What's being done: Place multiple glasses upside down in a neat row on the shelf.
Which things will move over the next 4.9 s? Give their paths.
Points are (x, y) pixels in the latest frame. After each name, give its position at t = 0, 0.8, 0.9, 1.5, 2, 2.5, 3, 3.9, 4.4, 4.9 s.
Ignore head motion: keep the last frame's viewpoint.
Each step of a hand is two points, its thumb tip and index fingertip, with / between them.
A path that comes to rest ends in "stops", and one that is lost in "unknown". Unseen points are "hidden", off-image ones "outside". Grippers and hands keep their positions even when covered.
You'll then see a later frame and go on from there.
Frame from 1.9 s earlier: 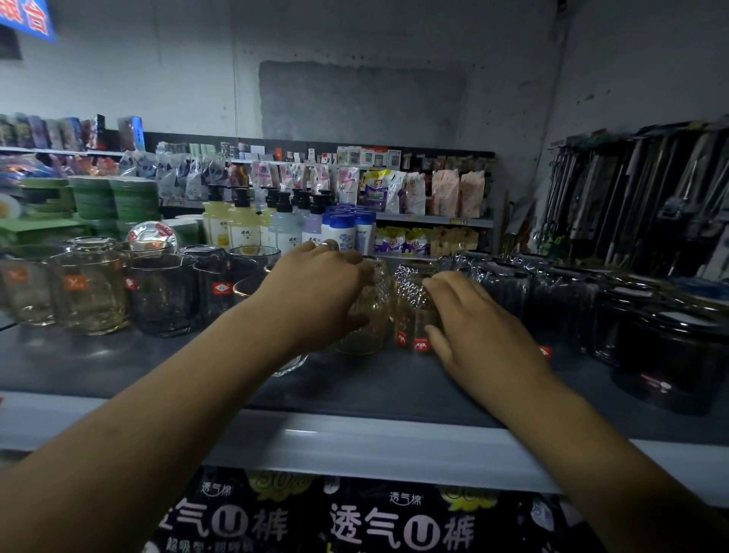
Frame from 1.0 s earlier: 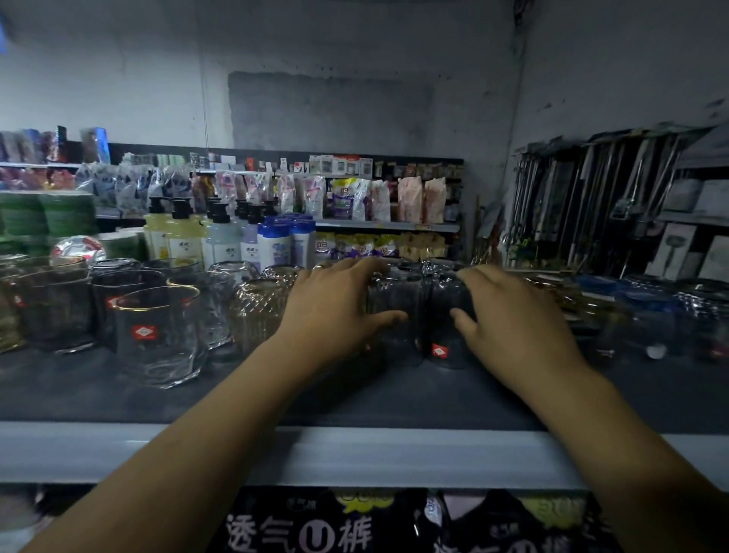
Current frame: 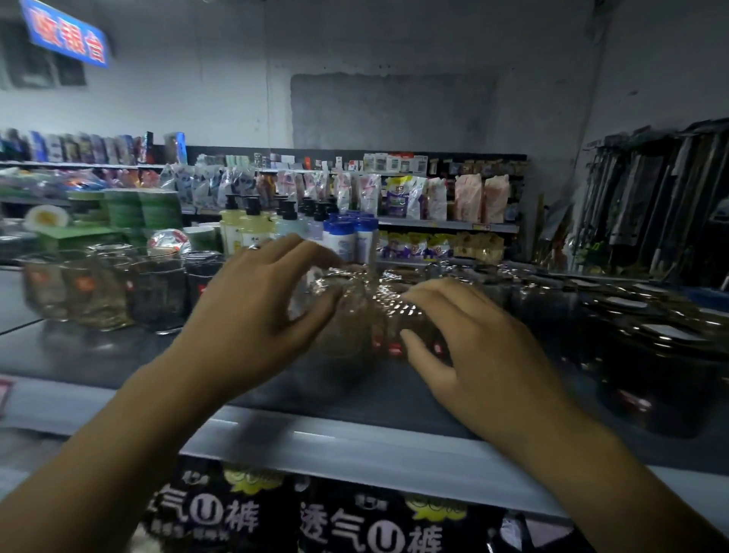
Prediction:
clear glass with red sticker: (233, 327) (216, 329) (211, 330) (136, 291) (135, 335) (124, 330) hidden hidden (109, 352) (109, 352)
clear glass with red sticker: hidden hidden hidden hidden hidden (249, 303) (201, 333) (201, 333) (177, 315) (192, 288)
left hand: (339, 289)/(337, 265) (189, 347)/(182, 301) (182, 341)/(173, 306) (56, 291)/(84, 290) (97, 330)/(118, 284) (124, 331)/(126, 278) (173, 338)/(199, 280) (159, 358)/(205, 299) (175, 358)/(221, 264) (191, 335)/(217, 260)
right hand: (408, 337)/(405, 303) (261, 348)/(235, 310) (245, 347)/(230, 306) (104, 304)/(151, 253) (102, 336)/(154, 298) (242, 297)/(258, 285) (204, 321)/(216, 287) (164, 348)/(232, 291) (127, 349)/(211, 252) (185, 294)/(250, 244)

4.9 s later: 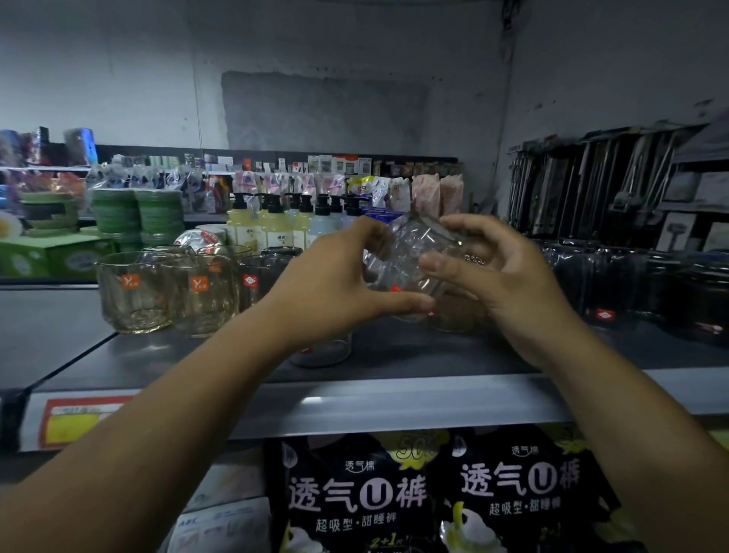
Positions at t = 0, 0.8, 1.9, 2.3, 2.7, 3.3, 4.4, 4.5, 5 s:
clear glass with red sticker: (321, 340) (314, 318) (322, 320) (353, 321) (404, 313) (406, 311) (407, 317) stops
clear glass with red sticker: (412, 266) (410, 318) (388, 292) stops
smoky gray glass: (335, 257) (335, 257) (335, 257) (335, 257) (335, 257) (335, 257) (331, 257) (333, 258) (328, 202)
left hand: (436, 307)/(399, 242) (331, 322)/(315, 273) (331, 341)/(320, 269) (359, 346)/(355, 273) (405, 340)/(388, 257) (410, 335)/(380, 274) (356, 258)/(342, 245) (351, 262)/(342, 253) (321, 182)/(319, 199)
right hand: (429, 268)/(440, 224) (409, 322)/(407, 276) (395, 300)/(389, 259) (423, 268)/(413, 256) (431, 306)/(427, 290) (417, 316)/(421, 286) (362, 248)/(364, 228) (362, 245)/(365, 227) (328, 212)/(341, 204)

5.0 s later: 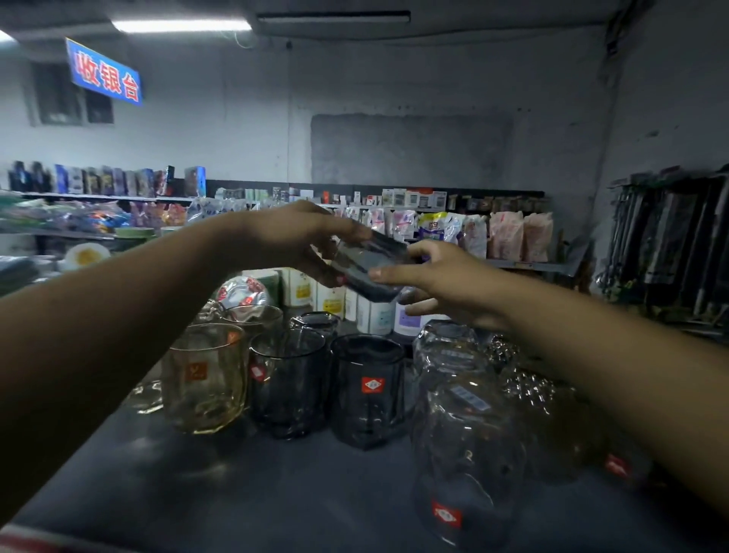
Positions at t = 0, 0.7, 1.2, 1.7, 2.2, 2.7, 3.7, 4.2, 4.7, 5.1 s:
smoky gray glass: (374, 266) (386, 313) (377, 334) (375, 332) hidden hidden (349, 336) stops
smoky gray glass: (368, 390) (368, 390) (368, 390) (368, 390) (361, 390) (367, 354) (366, 321) (366, 333) (367, 365) (367, 391)
left hand: (365, 242)/(363, 260) (317, 327)/(328, 315) (318, 327)/(331, 318) (315, 321)/(331, 315) (333, 396)/(356, 323) (377, 365)/(378, 275) (331, 387)/(329, 303) (320, 389)/(323, 328) stops
right hand: (370, 281)/(392, 264) (368, 323)/(379, 282) (338, 354)/(379, 329) (365, 327)/(376, 316) (340, 387)/(351, 328) (347, 326)/(371, 266) (360, 331)/(390, 270) (345, 335)/(358, 292) (342, 363)/(352, 313) (337, 397)/(354, 341)

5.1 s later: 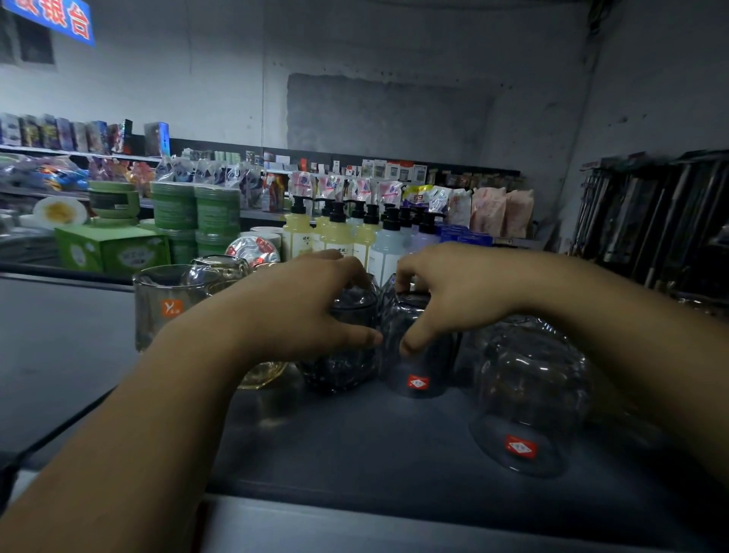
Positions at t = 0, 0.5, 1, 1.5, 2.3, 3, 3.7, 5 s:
smoky gray glass: (420, 343) (418, 344) (420, 348) (423, 350) (423, 350) (423, 350) (419, 350) (388, 353)
smoky gray glass: (341, 340) (341, 340) (343, 335) (351, 276) (338, 304) (334, 342) (337, 346) hidden
amber glass with orange sticker: (262, 372) (262, 372) (262, 372) (262, 372) (262, 372) (262, 372) (262, 372) (238, 328)
left hand: (382, 337)/(372, 280) (386, 335)/(374, 277) (381, 345)/(372, 274) (373, 256)/(334, 228) (277, 255)/(278, 246) (326, 264)/(338, 246) (357, 283)/(373, 278) (261, 338)/(294, 273)
right hand: (398, 347)/(403, 296) (413, 286)/(409, 274) (413, 287)/(408, 283) (370, 283)/(365, 250) (329, 308)/(338, 232) (407, 274)/(394, 250) (420, 289)/(400, 275) (257, 336)/(266, 304)

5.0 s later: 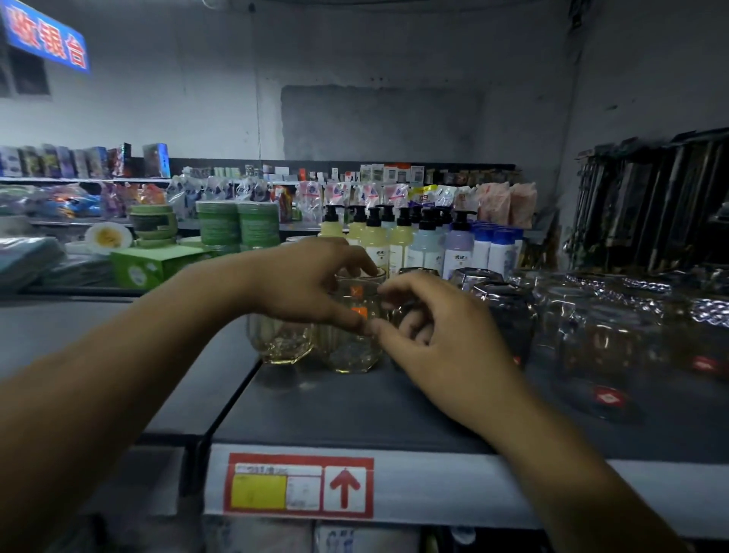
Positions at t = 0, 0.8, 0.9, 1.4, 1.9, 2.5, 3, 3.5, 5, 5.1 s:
amber glass with orange sticker: (350, 322) (342, 290) (340, 297) (349, 305) (347, 333) (344, 345) (344, 345) (344, 345) (352, 331) (353, 331)
amber glass with orange sticker: (281, 332) (281, 332) (281, 332) (284, 319) (282, 322) (256, 281) (263, 277) (271, 312) (277, 327) (275, 328)
left hand: (369, 329)/(380, 272) (329, 308)/(309, 259) (323, 322)/(309, 273) (284, 311)/(273, 294) (284, 325)/(269, 301) (230, 267)/(217, 285) (211, 318)/(194, 267) (267, 353)/(278, 256) (273, 362)/(276, 276) (272, 337)/(269, 263)
right hand: (374, 325)/(379, 297) (349, 296)/(361, 255) (343, 304)/(357, 257) (329, 315)/(344, 237) (328, 339)/(337, 276) (248, 286)/(276, 230) (227, 309)/(257, 214) (259, 319)/(277, 239) (318, 331)/(326, 289) (317, 298)/(331, 276)

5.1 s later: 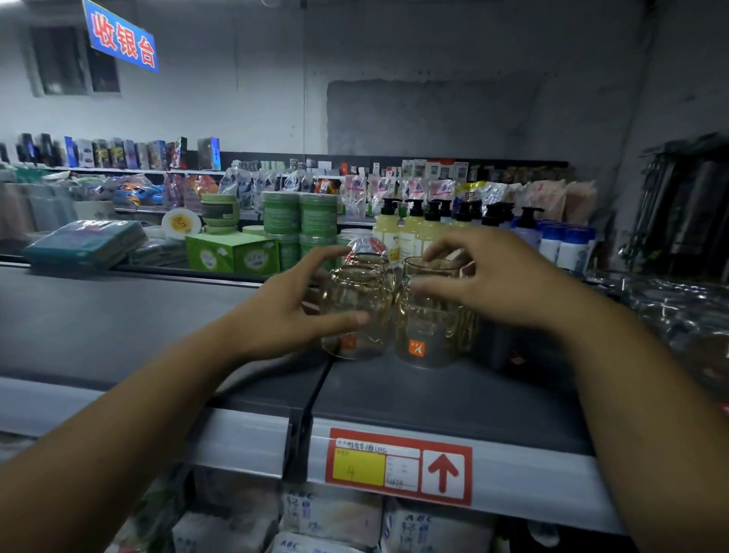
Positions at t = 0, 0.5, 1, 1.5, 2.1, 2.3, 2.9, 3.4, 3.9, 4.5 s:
amber glass with orange sticker: (428, 267) (430, 270) (428, 225) (405, 184) (422, 223) (432, 238) (424, 272) (419, 267) stops
left hand: (364, 321)/(358, 250) (412, 230)/(412, 226) (413, 235)/(403, 199) (391, 191)/(382, 166) (402, 202)/(395, 179) (384, 255)/(389, 253) (386, 260)/(387, 258) (359, 264)/(376, 248) (365, 266)/(378, 259) (368, 258)/(390, 255)
right hand: (409, 286)/(419, 266) (405, 276)/(423, 268) (419, 199)/(435, 206) (426, 175)/(421, 183) (415, 236)/(408, 194) (420, 253)/(427, 213) (428, 282)/(421, 269) (426, 267)/(419, 239) (429, 264)/(419, 260) (427, 263)/(418, 264)

